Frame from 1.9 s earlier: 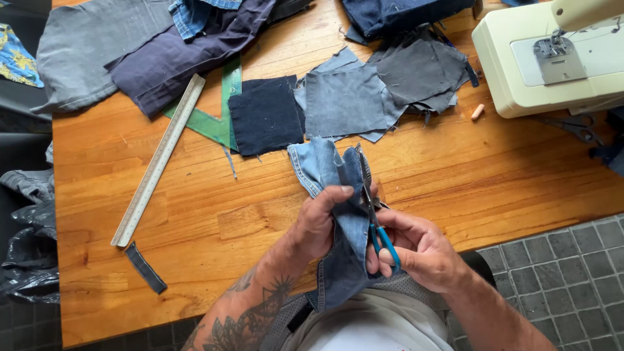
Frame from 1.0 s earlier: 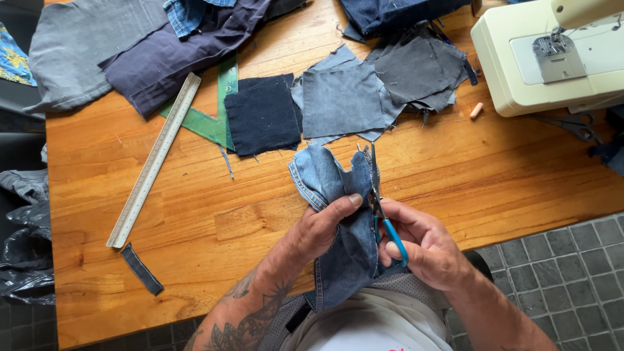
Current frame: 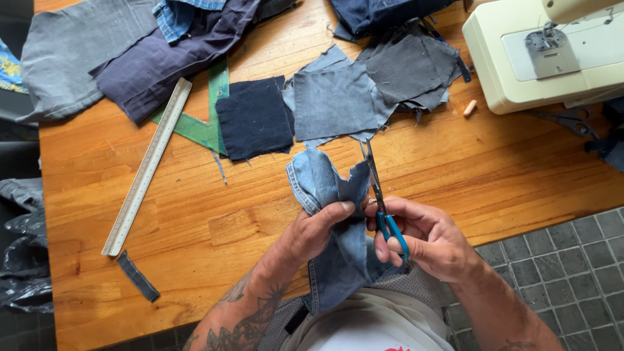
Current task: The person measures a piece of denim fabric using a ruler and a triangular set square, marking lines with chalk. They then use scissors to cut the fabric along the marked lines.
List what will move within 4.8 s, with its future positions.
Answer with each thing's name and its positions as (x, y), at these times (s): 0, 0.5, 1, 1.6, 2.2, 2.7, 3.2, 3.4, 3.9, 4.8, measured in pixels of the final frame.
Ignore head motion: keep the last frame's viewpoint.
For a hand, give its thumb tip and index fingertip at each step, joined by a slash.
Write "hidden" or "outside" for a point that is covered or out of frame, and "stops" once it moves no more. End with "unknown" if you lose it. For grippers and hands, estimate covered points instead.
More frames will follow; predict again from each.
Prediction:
blue-handled scissors: (381, 208) (386, 203) (417, 153) (435, 153) stops
long blue denim panel: (339, 232) (339, 231) (328, 222) (332, 212) (316, 181) (321, 183) (304, 188) (321, 169) (322, 163) (330, 155)
long thin denim seam strip: (405, 267) (405, 267) (405, 267) (388, 224) (430, 79) (321, 63) (35, 122) outside hidden hidden
left hand: (351, 205)/(363, 191) (336, 212)/(348, 204) (332, 191)/(334, 193) (348, 179)/(363, 167) (341, 70)/(308, 38) (260, 52)/(318, 37) (63, 99)/(80, 104) outside (61, 243)/(47, 240) (292, 322)/(302, 304)
right hand: (393, 244)/(373, 216) (397, 241)/(372, 207) (428, 178)/(427, 155) (361, 184)/(344, 138) outside unknown

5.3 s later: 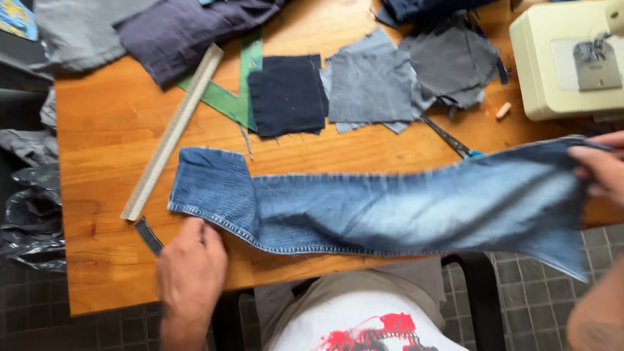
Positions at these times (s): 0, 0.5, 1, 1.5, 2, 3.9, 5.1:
long blue denim panel: (385, 210) (381, 206) (365, 213) (368, 208) (376, 205) (354, 208) (354, 208)
white triangular scale ruler: (172, 133) (172, 133) (172, 133) (172, 133) (172, 133) (331, 188) (246, 169)
small peach chalk piece: (503, 111) (503, 111) (503, 111) (503, 111) (503, 111) hidden (281, 188)
left hand: (209, 229)/(207, 237) (357, 233)/(361, 194) (281, 231)/(232, 181) (267, 228)/(225, 171) (386, 263)/(374, 204) (267, 210)/(273, 208) (243, 237)/(245, 195)
right hand: (574, 150)/(582, 144) (372, 235)/(378, 189) (488, 196)/(517, 145) (533, 187)/(558, 139) (522, 135)/(498, 102) (505, 175)/(494, 183) (296, 214)/(293, 204)

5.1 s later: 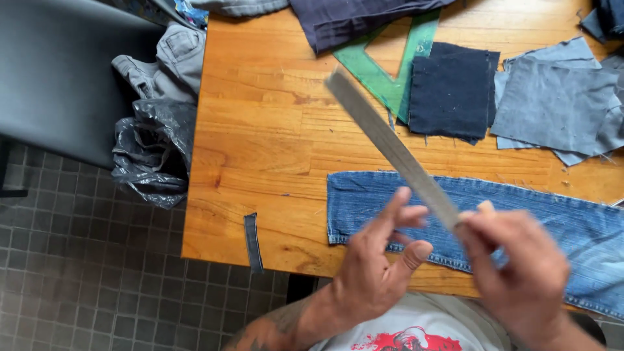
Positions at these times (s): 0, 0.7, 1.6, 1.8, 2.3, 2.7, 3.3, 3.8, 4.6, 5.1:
white triangular scale ruler: (409, 168) (451, 210) (431, 217) (434, 219) (435, 228) (422, 248) (436, 251) (411, 225) (427, 200) (426, 199)
small peach chalk piece: (486, 208) (492, 208) (501, 222) (504, 226) (583, 224) (511, 228) (508, 243) (497, 227) (493, 187) (490, 183)
left hand: (426, 249)/(415, 198) (419, 204)/(433, 188) (427, 220)/(431, 216) (427, 221)/(433, 219) (407, 209)/(428, 202) (416, 242)/(427, 242) (425, 250)/(435, 241) (447, 245)/(436, 208) (440, 269)/(412, 211) (437, 263)/(408, 209)
right hand: (460, 232)/(463, 222) (483, 226)/(472, 212) (484, 238)/(478, 227) (490, 231)/(479, 229) (551, 259)/(551, 228) (486, 270)/(489, 240) (496, 299)/(486, 255) (477, 244)/(473, 229) (488, 204)/(479, 198) (488, 202)/(477, 195)

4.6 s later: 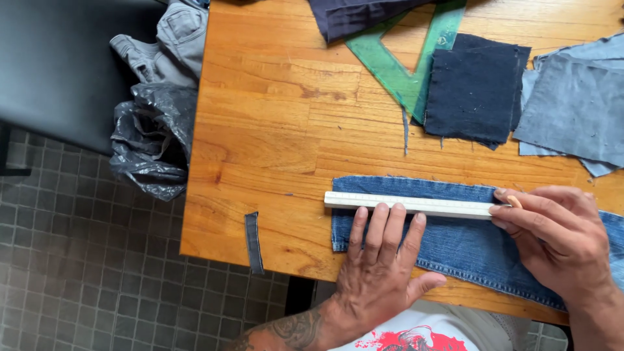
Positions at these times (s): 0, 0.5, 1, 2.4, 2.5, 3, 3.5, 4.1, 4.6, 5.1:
small peach chalk piece: (514, 202) (511, 200) (514, 200) (424, 194) (428, 175) (479, 186) (491, 199) (519, 191) (518, 201) (517, 193)
left hand: (448, 281)/(422, 219) (445, 274)/(418, 217) (445, 267)/(418, 215) (448, 265)/(418, 216) (443, 259)/(420, 216) (440, 256)/(421, 215) stops
right hand: (504, 216)/(495, 208) (504, 214)/(493, 206) (516, 223)/(493, 210) (431, 193)/(428, 193) (437, 183)/(435, 182) (493, 192)/(485, 186) (502, 203)/(493, 199) (532, 196)/(523, 194) (531, 205)/(521, 205) (528, 198)/(523, 196)

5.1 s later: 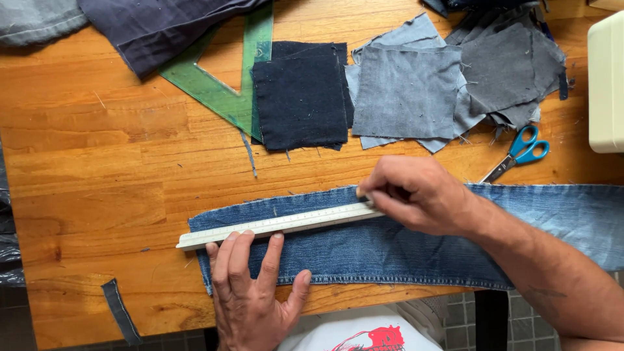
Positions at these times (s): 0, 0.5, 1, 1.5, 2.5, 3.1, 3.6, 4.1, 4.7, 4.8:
blue-handled scissors: (514, 158) (514, 158) (503, 179) (527, 151) (537, 154) stops
white triangular scale ruler: (294, 222) (299, 225) (261, 226) (328, 222) (448, 223) (451, 221) (456, 222) (454, 222) (452, 223) (449, 222)
small peach chalk piece: (360, 192) (455, 153) (503, 139) (496, 152) (522, 187) (493, 203) (425, 200) (434, 211) (480, 196) (500, 202)
left hand: (308, 273)/(280, 240) (309, 275)/(281, 239) (278, 276)/(238, 239) (286, 232)/(302, 227) (369, 226)/(356, 201) (347, 217)/(342, 210) stops
right hand: (370, 195)/(366, 193) (467, 160)/(464, 150) (521, 138)/(520, 130) (512, 155)/(513, 147) (531, 194)/(536, 188) (503, 216)/(506, 205) (432, 206)/(431, 205) (444, 213)/(442, 214) (489, 202)/(490, 201) (510, 207)/(508, 206)

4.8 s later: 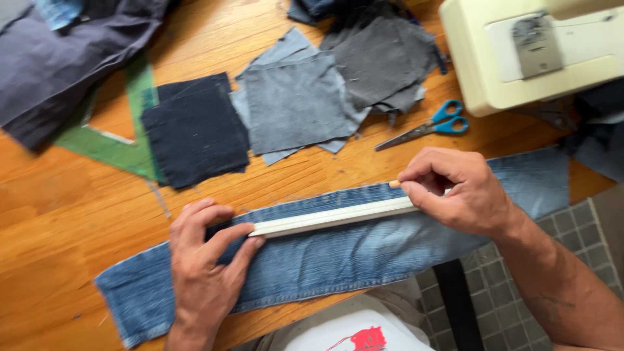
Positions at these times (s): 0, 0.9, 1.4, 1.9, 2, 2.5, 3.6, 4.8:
long blue denim panel: (349, 244) (349, 244) (342, 244) (245, 279) (230, 286) (199, 282) stops
white triangular scale ruler: (356, 214) (353, 214) (345, 216) (240, 245) (223, 250) (229, 248) (366, 216) (348, 214)
small peach chalk piece: (395, 183) (419, 191) (416, 177) (343, 219) (328, 233) (384, 226) (433, 171) (343, 200)
left hand: (258, 233)/(251, 228) (254, 231)/(247, 227) (246, 246)/(233, 230) (124, 263)/(116, 256) (104, 264)/(96, 260) (129, 263)/(124, 261) (269, 230)/(256, 224) (244, 225)/(239, 220)
right hand: (404, 186)/(402, 186) (425, 186)/(422, 190) (426, 181)/(425, 178) (350, 234)/(351, 218) (339, 243)/(338, 228) (393, 239)/(396, 225) (437, 177)/(444, 170) (357, 204)/(347, 193)

